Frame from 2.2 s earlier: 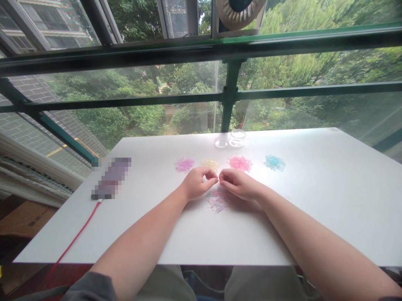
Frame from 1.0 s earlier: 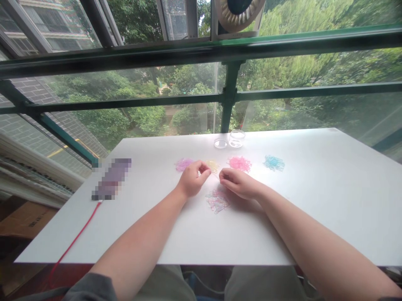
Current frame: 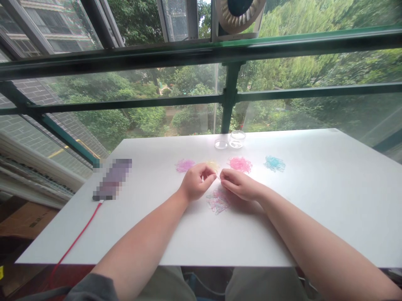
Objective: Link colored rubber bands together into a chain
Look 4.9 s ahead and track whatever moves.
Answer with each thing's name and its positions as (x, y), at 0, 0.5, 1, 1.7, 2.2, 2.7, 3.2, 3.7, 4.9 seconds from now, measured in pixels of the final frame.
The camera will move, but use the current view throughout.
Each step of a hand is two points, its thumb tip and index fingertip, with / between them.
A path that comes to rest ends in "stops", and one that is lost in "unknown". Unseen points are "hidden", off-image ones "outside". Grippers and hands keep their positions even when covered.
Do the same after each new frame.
left hand: (215, 177)/(214, 178) (218, 183)/(215, 184) (219, 183)/(217, 184) (220, 183)/(218, 184) (212, 172)/(212, 174) (216, 181)/(215, 184) stops

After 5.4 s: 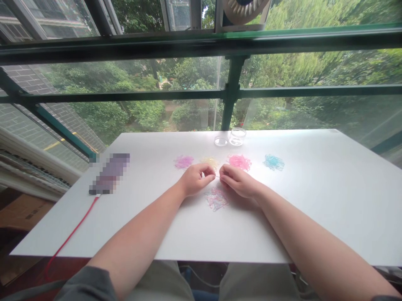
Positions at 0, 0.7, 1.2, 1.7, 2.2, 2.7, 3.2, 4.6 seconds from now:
purple rubber band: (217, 176) (188, 161) hidden hidden hidden hidden hidden hidden
left hand: (213, 176)/(214, 178) (187, 162)/(188, 162) (187, 161)/(190, 156) (192, 166)/(190, 157) (202, 167)/(204, 162) (216, 185)/(216, 179) (217, 181)/(218, 181) (213, 181)/(213, 183)
right hand: (223, 178)/(225, 181) (225, 183)/(220, 183) (224, 186)/(219, 188) (223, 186)/(219, 188) (222, 184)/(221, 186) (224, 179)/(223, 181) stops

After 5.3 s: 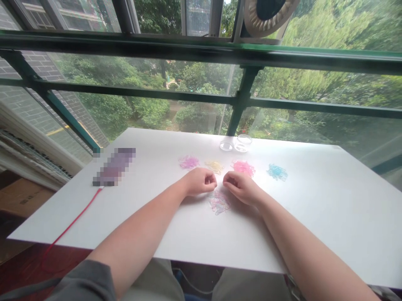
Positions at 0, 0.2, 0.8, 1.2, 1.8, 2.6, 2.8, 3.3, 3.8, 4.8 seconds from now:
blue rubber band: (220, 185) (220, 183) (221, 182) (220, 179) (230, 174) (225, 178) (240, 167) (276, 167) hidden hidden
left hand: (214, 186)/(214, 188) (216, 183)/(214, 184) (217, 183)/(216, 184) (219, 180)/(216, 184) (216, 178)/(213, 180) (220, 183)/(218, 185) (219, 185)/(217, 186) stops
right hand: (227, 185)/(226, 187) (226, 184)/(225, 185) (225, 185)/(225, 185) (221, 188)/(222, 181) (233, 173)/(235, 177) (227, 180)/(226, 183) (244, 169)/(242, 171) (278, 168)/(274, 168) (283, 166)/(280, 162) (286, 152)/(279, 160)

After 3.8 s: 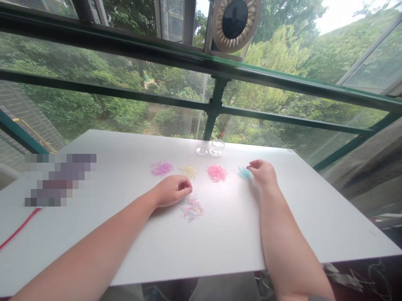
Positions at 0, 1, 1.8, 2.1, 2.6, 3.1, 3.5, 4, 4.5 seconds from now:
left hand: (190, 190)/(189, 193) (192, 192)/(191, 193) (190, 196)/(193, 193) (190, 194)/(194, 196) (192, 199)/(194, 196) (193, 190)/(191, 193) (192, 184)/(190, 190) (190, 178)/(193, 187) (194, 190)/(191, 191)
right hand: (251, 169)/(248, 165) (252, 157)/(247, 164) (201, 197)/(196, 198) (201, 196)/(199, 199) (202, 193)/(200, 196) (200, 190)/(198, 194) (197, 194)/(197, 194) stops

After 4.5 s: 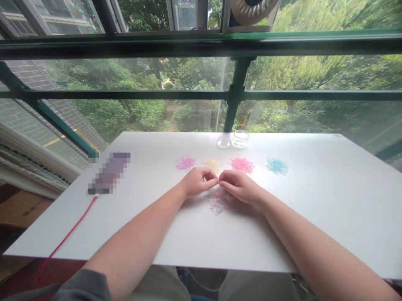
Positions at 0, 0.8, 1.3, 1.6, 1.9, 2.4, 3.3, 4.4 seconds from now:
purple rubber band: (219, 181) (219, 182) (220, 180) (219, 179) (220, 178) (220, 181) (208, 176) (183, 158)
left hand: (219, 182)/(216, 184) (218, 182)/(215, 184) (219, 182)/(217, 183) (217, 179)/(216, 178) (218, 181)/(214, 182) (219, 182)/(215, 183) (205, 176)/(205, 177) (178, 160)/(184, 153)
right hand: (222, 185)/(222, 187) (222, 183)/(223, 184) (222, 183)/(225, 184) (223, 181)/(225, 183) (224, 180)/(228, 182) (223, 183)/(226, 184) (222, 186)/(221, 189) (226, 182)/(220, 185)

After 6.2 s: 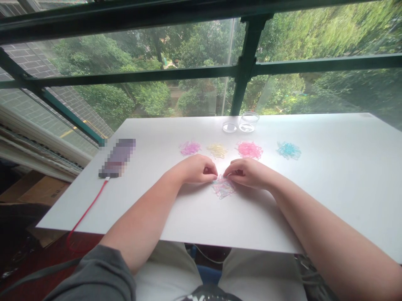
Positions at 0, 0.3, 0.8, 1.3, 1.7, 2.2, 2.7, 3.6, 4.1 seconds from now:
pink rubber band: hidden (223, 177) (223, 177) (222, 171) (223, 170) (224, 169) (226, 161) (225, 165) (225, 167)
left hand: (214, 179)/(217, 180) (212, 181)/(214, 182) (215, 177)/(214, 177) (219, 175)/(219, 174) (221, 174)/(220, 174) (223, 171)/(220, 172) (219, 165)/(216, 166) (224, 166)/(220, 169) (224, 167)/(221, 170)
right hand: (234, 177)/(224, 179) (232, 177)/(224, 179) (232, 177)/(225, 180) (228, 174)/(225, 173) (228, 173)/(226, 173) (229, 170)/(229, 172) (237, 162)/(238, 163) (226, 174)/(227, 168) (229, 168)/(229, 168)

